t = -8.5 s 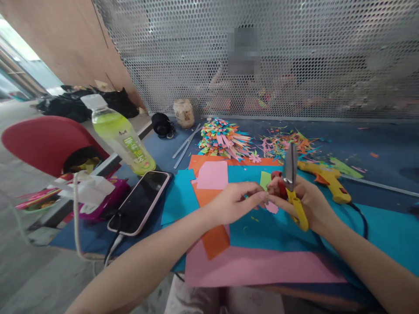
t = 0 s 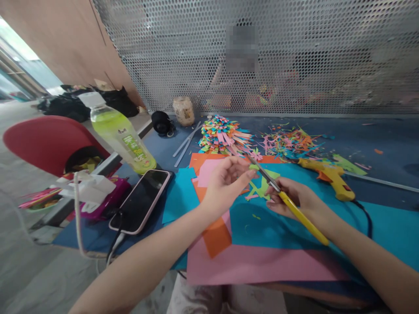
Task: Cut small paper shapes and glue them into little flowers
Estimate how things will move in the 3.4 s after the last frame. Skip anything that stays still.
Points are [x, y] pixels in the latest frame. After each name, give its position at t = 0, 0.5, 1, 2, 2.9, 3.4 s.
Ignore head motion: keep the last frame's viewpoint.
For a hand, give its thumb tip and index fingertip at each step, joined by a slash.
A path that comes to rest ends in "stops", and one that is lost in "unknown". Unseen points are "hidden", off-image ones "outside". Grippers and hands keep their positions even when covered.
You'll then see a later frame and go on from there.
scissors with red and yellow handles: [280, 192] [280, 192] [281, 192] [280, 190] [279, 186] [278, 180]
left hand: [256, 169]/[247, 167] [258, 168]/[251, 172] [258, 170]/[251, 175] [253, 165]/[249, 172] [254, 171]/[252, 169] [254, 176]/[251, 177]
right hand: [266, 202]/[273, 197] [266, 207]/[271, 197] [266, 206]/[270, 196] [266, 204]/[273, 198] [266, 196]/[279, 191] [277, 187]/[282, 179]

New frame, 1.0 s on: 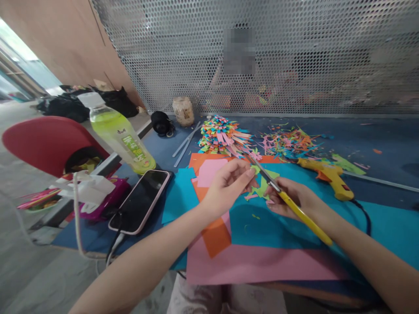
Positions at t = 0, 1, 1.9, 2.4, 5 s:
scissors with red and yellow handles: [280, 192] [280, 190] [278, 186] [278, 180] [282, 184]
small green paper cutout: [255, 169] [253, 167] [256, 169] [253, 176] [267, 197]
left hand: [257, 170]/[251, 175] [252, 165]/[248, 172] [254, 171]/[252, 169] [254, 176]/[251, 177] [266, 199]/[267, 201]
right hand: [266, 206]/[269, 196] [265, 204]/[272, 198] [265, 196]/[278, 191] [277, 187]/[281, 179] unknown

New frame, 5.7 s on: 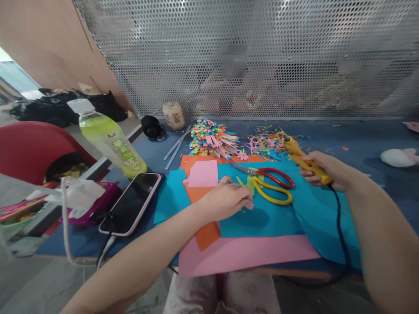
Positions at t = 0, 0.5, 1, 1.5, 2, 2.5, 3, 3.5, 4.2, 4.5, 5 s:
yellow hot glue gun: [302, 159] [293, 146] [274, 168] [267, 176] [267, 177] [267, 176] [269, 174] [289, 151] [300, 146] [299, 147] [297, 148]
small green paper cutout: [245, 183] [241, 177] [237, 176] [239, 181] [244, 186] [243, 186] [243, 187] [244, 187] [242, 182] [245, 195] [244, 202]
left hand: [250, 200]/[250, 205] [239, 178]/[241, 180] [233, 177]/[237, 176] [235, 181]/[239, 179] [240, 188]/[242, 186] [240, 188]/[241, 187] [239, 188]/[242, 187] [241, 186]/[242, 186] [240, 183]/[241, 183] [242, 193]/[244, 195] [241, 197]/[244, 200]
right hand: [299, 156]/[308, 167] [285, 163]/[299, 151] [280, 178]/[287, 167] [278, 183]/[284, 176] [280, 180]/[284, 178] [280, 181]/[287, 178] [280, 182]/[286, 177] [289, 168]/[302, 155] [296, 158]/[310, 150] [294, 159]/[307, 152] [293, 160]/[305, 152]

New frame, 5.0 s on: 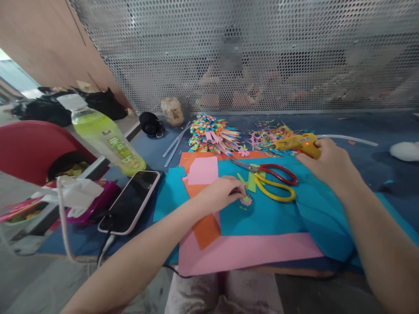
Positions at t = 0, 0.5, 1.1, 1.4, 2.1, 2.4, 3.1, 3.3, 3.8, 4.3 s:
left hand: [242, 195]/[245, 198] [244, 198]/[245, 196] [245, 200]/[253, 188] [249, 204]/[253, 187] [248, 200]/[252, 193] [246, 201]/[254, 191] [250, 200]/[256, 184] [250, 200]/[257, 186] [240, 200]/[259, 185] [244, 200]/[257, 191]

